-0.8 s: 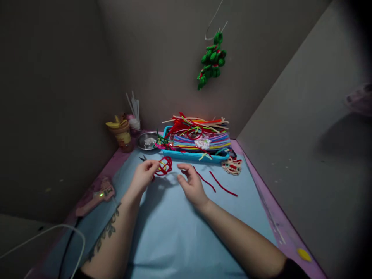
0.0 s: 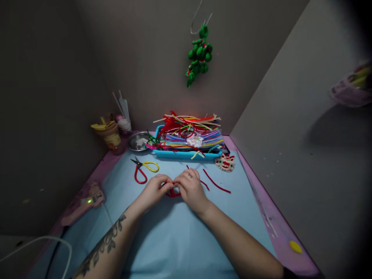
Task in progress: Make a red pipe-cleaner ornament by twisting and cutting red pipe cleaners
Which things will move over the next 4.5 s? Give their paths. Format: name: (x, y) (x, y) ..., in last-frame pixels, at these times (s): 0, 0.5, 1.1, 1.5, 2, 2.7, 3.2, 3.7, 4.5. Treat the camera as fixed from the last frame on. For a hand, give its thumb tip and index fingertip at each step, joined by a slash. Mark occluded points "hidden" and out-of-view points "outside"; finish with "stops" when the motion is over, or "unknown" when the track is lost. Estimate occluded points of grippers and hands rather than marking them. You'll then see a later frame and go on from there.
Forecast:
red pipe-cleaner ornament frame: (173, 191) (172, 181) (173, 196) (174, 195) (173, 191) (175, 185) (170, 176) (174, 176) (175, 175)
left hand: (173, 184)/(171, 189) (171, 183)/(172, 186) (174, 187)/(169, 193) (174, 187)/(173, 192) (173, 184)/(172, 189) (174, 186)/(175, 190) (162, 170)/(162, 173) unknown
right hand: (177, 182)/(173, 185) (177, 181)/(175, 186) (177, 185)/(172, 188) (177, 185)/(175, 189) (175, 182)/(175, 187) (177, 182)/(177, 190) (189, 169)/(181, 169) (183, 174)/(183, 175) (182, 174)/(181, 181)

